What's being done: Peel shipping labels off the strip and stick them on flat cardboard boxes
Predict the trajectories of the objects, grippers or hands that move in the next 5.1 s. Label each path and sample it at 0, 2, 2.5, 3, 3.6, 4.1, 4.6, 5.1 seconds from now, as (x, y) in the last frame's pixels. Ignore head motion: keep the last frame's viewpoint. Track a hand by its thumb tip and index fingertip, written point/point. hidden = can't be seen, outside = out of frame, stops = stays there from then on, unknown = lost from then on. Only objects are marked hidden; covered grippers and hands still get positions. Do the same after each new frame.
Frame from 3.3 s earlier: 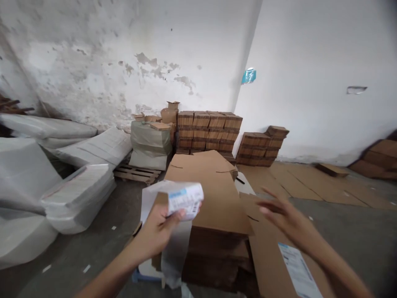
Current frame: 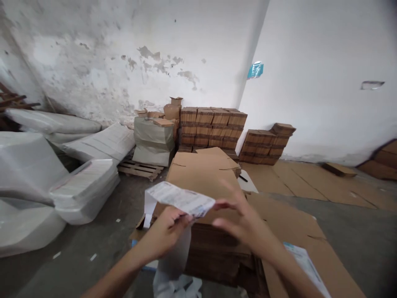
strip of shipping labels: (179, 207) (165, 222) (161, 226) (180, 212) (153, 218) (168, 221) (183, 212) (152, 216)
flat cardboard box: hidden (209, 186) (209, 190) (288, 241) (288, 241) (288, 241) hidden hidden
flat cardboard box: hidden hidden hidden (203, 192) (203, 192) (223, 196) (294, 249) (294, 249)
white shipping label: hidden (164, 213) (204, 191) (286, 252) (286, 252) (286, 252) hidden hidden
white shipping label: hidden hidden hidden (174, 193) (202, 182) (220, 197) (297, 263) (297, 263)
white shipping label: hidden hidden hidden hidden hidden hidden (193, 212) (161, 210)
left hand: (194, 215)/(200, 206) (146, 189)/(158, 186) (166, 200)/(167, 201) (187, 205)/(193, 194) (135, 195)/(144, 191) (172, 202)/(176, 199) (195, 216)/(203, 207) (138, 196)/(144, 191)
right hand: (228, 211)/(230, 187) (189, 203)/(186, 211) (220, 195)/(226, 184) (282, 214)/(281, 193) (206, 177)/(207, 174) (262, 200)/(260, 200) (243, 220)/(243, 194) (201, 191)/(198, 194)

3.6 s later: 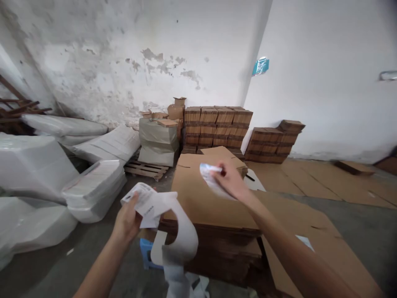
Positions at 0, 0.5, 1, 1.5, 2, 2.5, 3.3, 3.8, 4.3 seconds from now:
strip of shipping labels: (163, 217) (178, 220) (193, 211) (162, 214) (173, 223) (185, 210) (164, 222) (182, 221) (190, 215)
flat cardboard box: (211, 192) (231, 195) (311, 249) (311, 249) (311, 249) hidden hidden hidden hidden
flat cardboard box: hidden hidden (213, 186) (213, 186) (218, 195) (310, 246) (310, 246) (310, 246) hidden
flat cardboard box: hidden hidden hidden hidden hidden (215, 194) (215, 194) (228, 198) (312, 241)
white shipping label: (214, 180) (229, 196) (318, 262) (318, 262) (318, 262) hidden hidden hidden hidden
white shipping label: hidden hidden (211, 208) (178, 206) (216, 196) (316, 257) (316, 257) (316, 257) hidden
white shipping label: hidden hidden hidden hidden hidden (184, 191) (207, 197) (226, 201) (311, 260)
left hand: (144, 194)/(152, 191) (181, 201)/(184, 199) (205, 214)/(212, 205) (147, 195)/(153, 190) (177, 205)/(179, 215) (188, 202)/(189, 190) (160, 203)/(164, 206) (185, 207)/(186, 202) (195, 210)/(194, 198)
right hand: (214, 176)/(215, 173) (272, 199)/(270, 200) (253, 219)/(253, 193) (211, 190)/(208, 193) (240, 199)/(245, 196) unknown

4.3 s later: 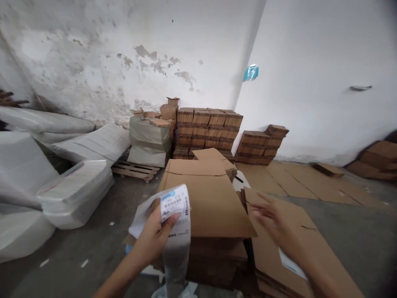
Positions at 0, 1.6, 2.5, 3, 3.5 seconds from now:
strip of shipping labels: (175, 222) (177, 221) (157, 244) (148, 228) (162, 238)
flat cardboard box: hidden (198, 203) (198, 203) (240, 223) (289, 248)
white shipping label: (174, 204) (292, 253) (292, 253) hidden hidden
white shipping label: hidden (178, 203) (193, 207) (227, 226) (299, 266)
left hand: (180, 216)/(180, 203) (178, 217)/(181, 204) (151, 215)/(147, 226) (152, 207)/(154, 201) (160, 217)/(171, 218)
right hand: (239, 217)/(241, 193) (251, 219)/(249, 200) (198, 206)/(200, 191) unknown

